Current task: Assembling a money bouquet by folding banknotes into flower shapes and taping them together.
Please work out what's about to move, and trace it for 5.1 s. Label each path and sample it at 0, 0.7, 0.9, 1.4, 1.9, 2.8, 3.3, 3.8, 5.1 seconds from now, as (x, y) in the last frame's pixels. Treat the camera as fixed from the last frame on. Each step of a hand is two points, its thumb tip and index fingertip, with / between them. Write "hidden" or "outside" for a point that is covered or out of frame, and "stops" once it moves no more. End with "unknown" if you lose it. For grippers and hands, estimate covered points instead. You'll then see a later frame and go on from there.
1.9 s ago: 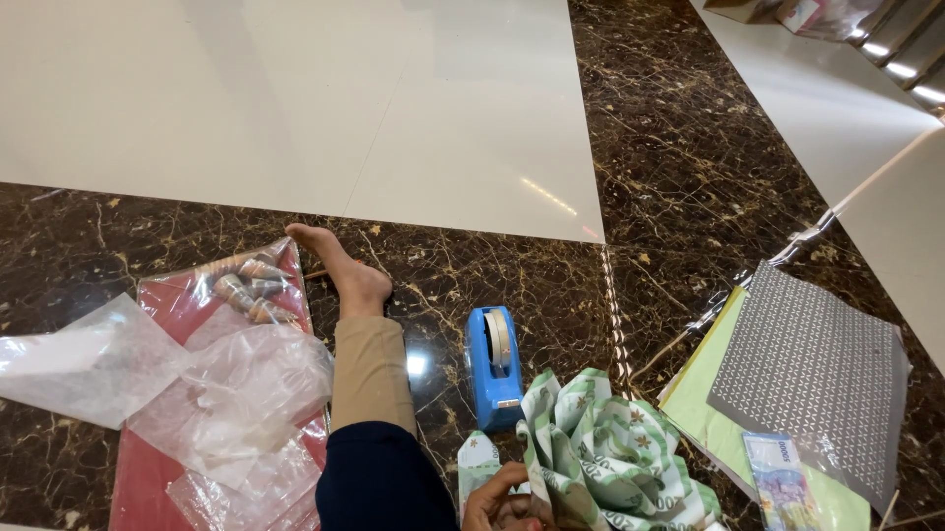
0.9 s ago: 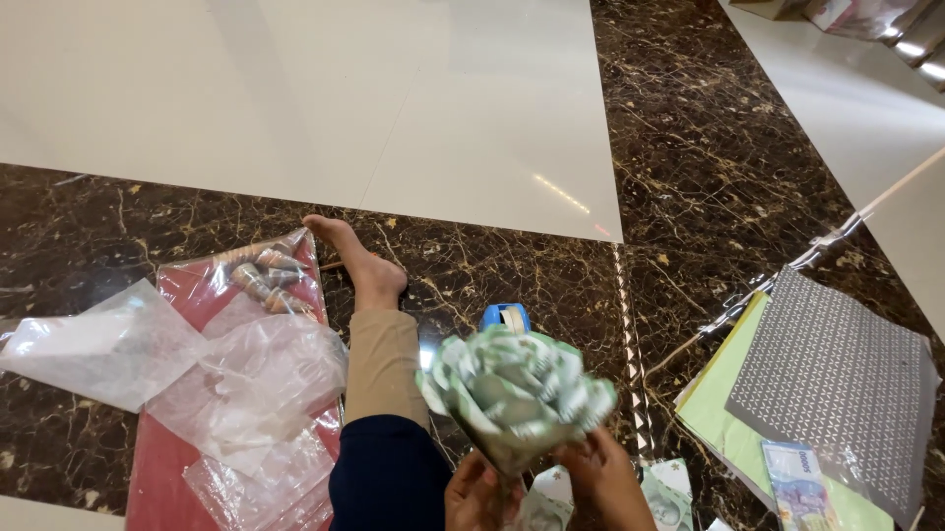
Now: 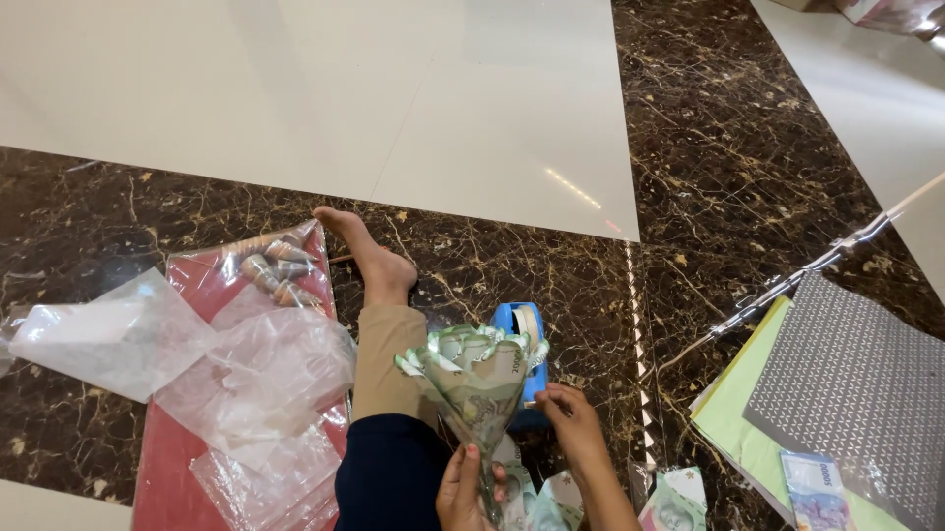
left hand: (365, 204)/(328, 220) (337, 208)/(326, 219) (336, 207)/(324, 223) (387, 214)/(328, 214) (378, 204)/(328, 217) (330, 209)/(325, 222) (352, 208)/(325, 221) (360, 205)/(326, 221) (343, 206)/(334, 220)
right hand: (538, 398)/(535, 406) (542, 423)/(543, 426) (550, 441)/(552, 443) (530, 468)/(527, 467) (512, 462)/(515, 461) (515, 468)/(550, 448) (536, 406)/(543, 392) (542, 400)/(541, 403) outside/(519, 501)

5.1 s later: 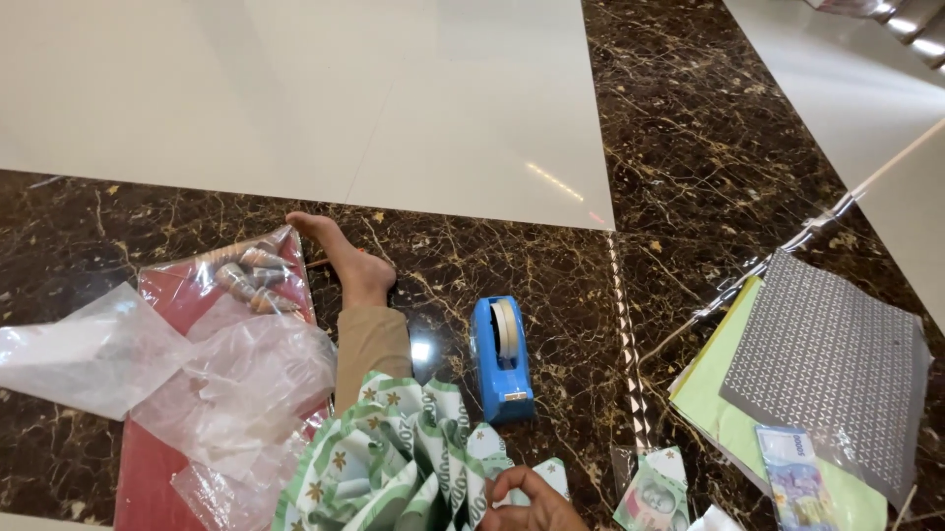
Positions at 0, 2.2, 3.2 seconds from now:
left hand: (309, 211)/(303, 227) (294, 217)/(290, 226) (285, 225)/(294, 230)

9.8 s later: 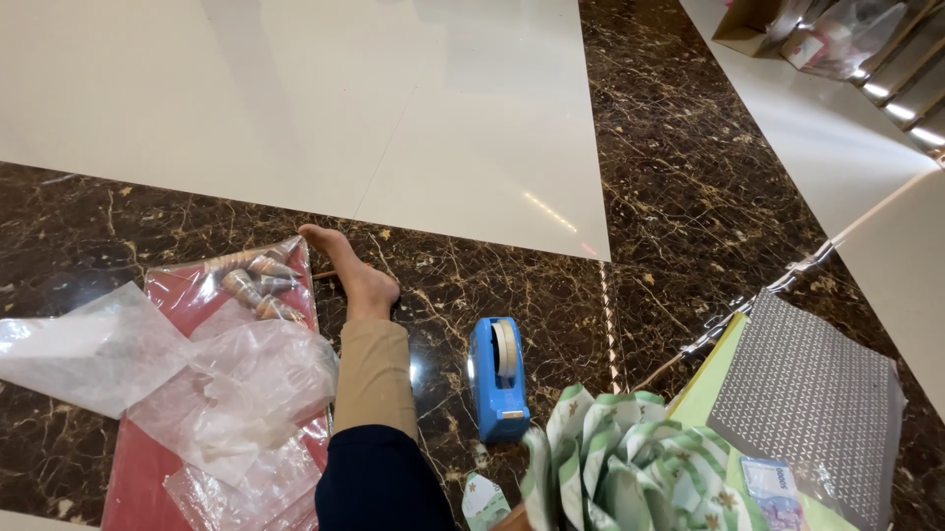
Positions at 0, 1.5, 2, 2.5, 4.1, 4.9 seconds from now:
left hand: (312, 229)/(311, 235) (312, 237)/(310, 236) (316, 234)/(311, 239) (326, 227)/(314, 237) (467, 468)/(457, 447) (427, 384)/(426, 369)

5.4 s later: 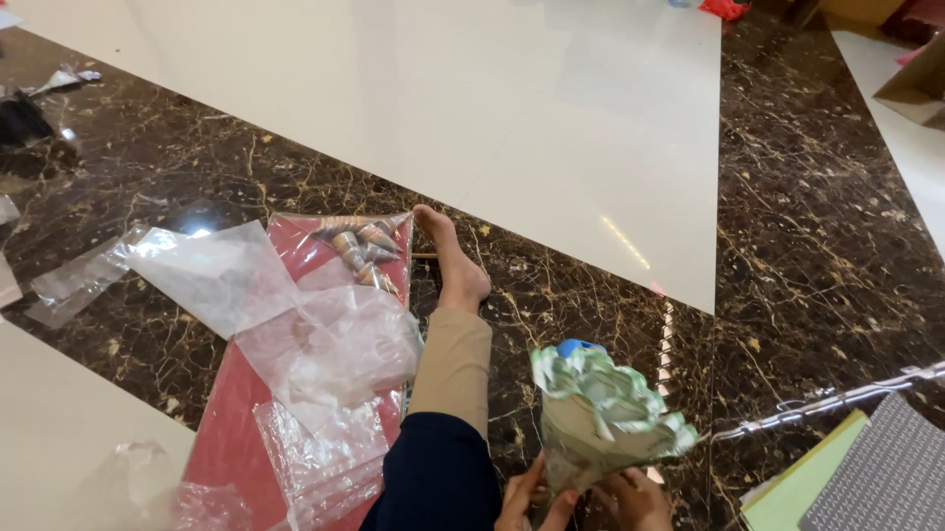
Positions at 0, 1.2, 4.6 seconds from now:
left hand: (445, 210)/(424, 217) (468, 239)/(422, 222) outside/(602, 513)
right hand: (606, 479)/(602, 469) (555, 510)/(553, 506) outside

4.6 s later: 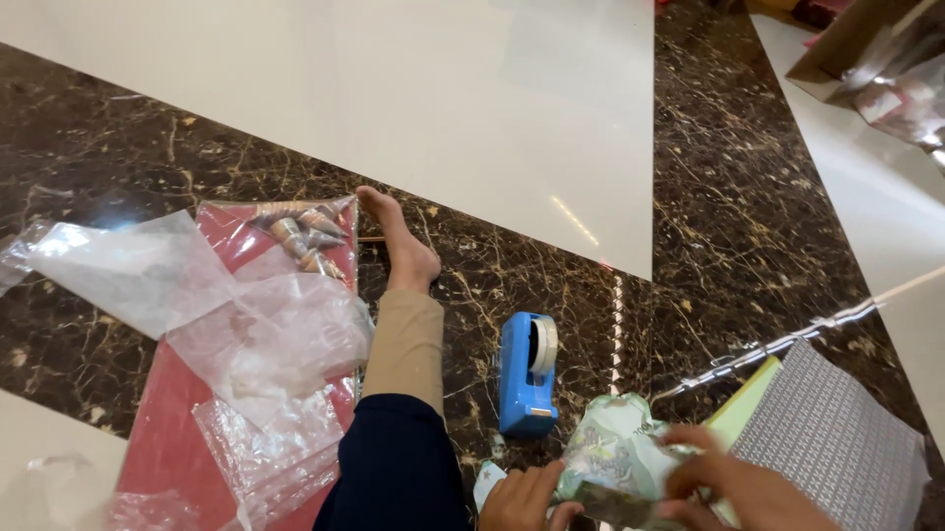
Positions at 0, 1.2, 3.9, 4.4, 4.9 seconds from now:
left hand: (579, 502)/(560, 467) (602, 521)/(596, 506) (386, 244)/(390, 242) (410, 198)/(375, 198) (413, 202)/(381, 210)
right hand: outside/(652, 479) (641, 490)/(614, 461) unknown

